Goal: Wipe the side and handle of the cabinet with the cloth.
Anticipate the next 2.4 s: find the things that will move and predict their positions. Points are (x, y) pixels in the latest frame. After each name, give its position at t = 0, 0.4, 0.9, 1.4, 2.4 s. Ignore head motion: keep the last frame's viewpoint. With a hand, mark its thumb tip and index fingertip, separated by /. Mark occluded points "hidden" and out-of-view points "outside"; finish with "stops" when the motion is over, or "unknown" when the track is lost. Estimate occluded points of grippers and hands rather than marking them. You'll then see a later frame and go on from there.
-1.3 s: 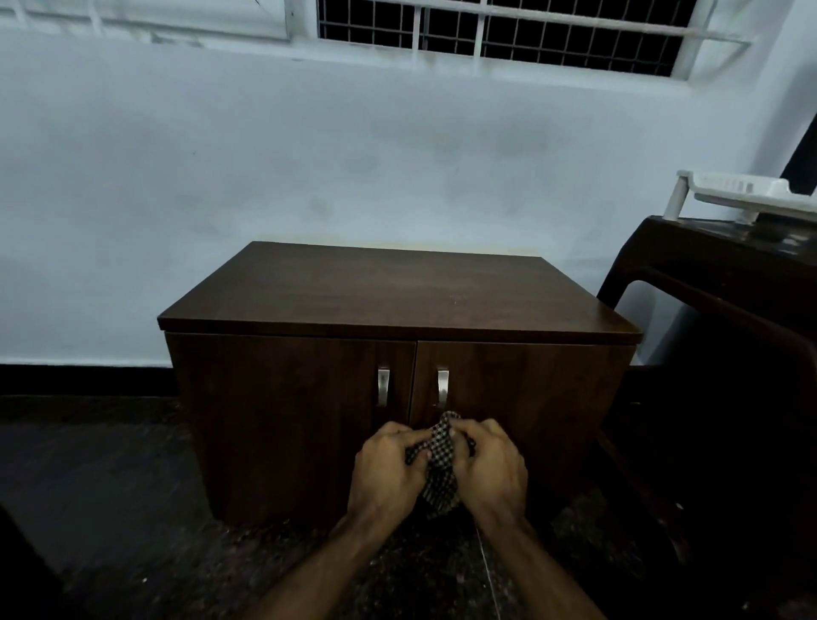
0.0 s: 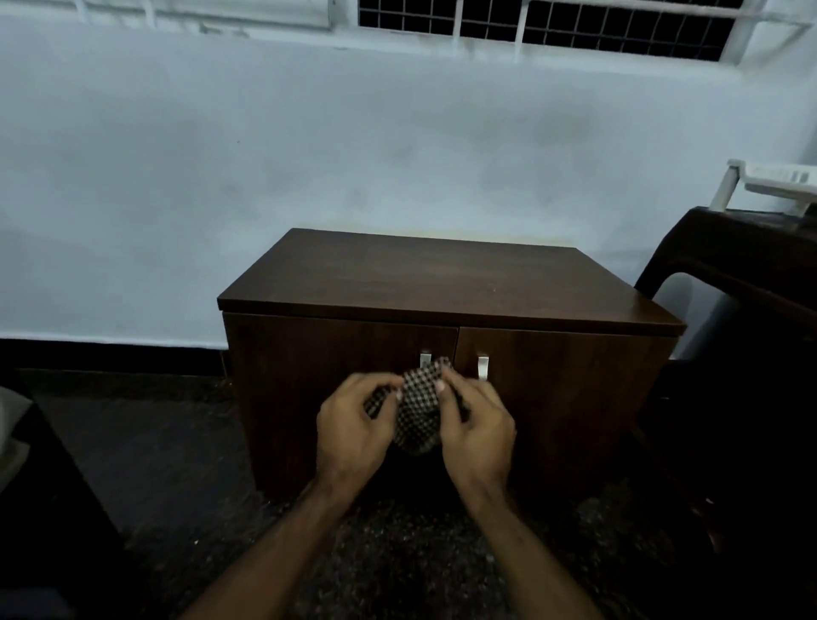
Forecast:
black and white checkered cloth: (417, 408) (402, 416) (407, 471) (463, 453) (799, 124)
left hand: (393, 394)/(401, 380) (386, 397)/(393, 383) (397, 438)/(391, 424) (427, 416)/(429, 388) (738, 88)/(757, 71)
right hand: (445, 383)/(445, 364) (425, 396)/(428, 388) (424, 467)/(424, 426) (503, 414)/(490, 404) outside

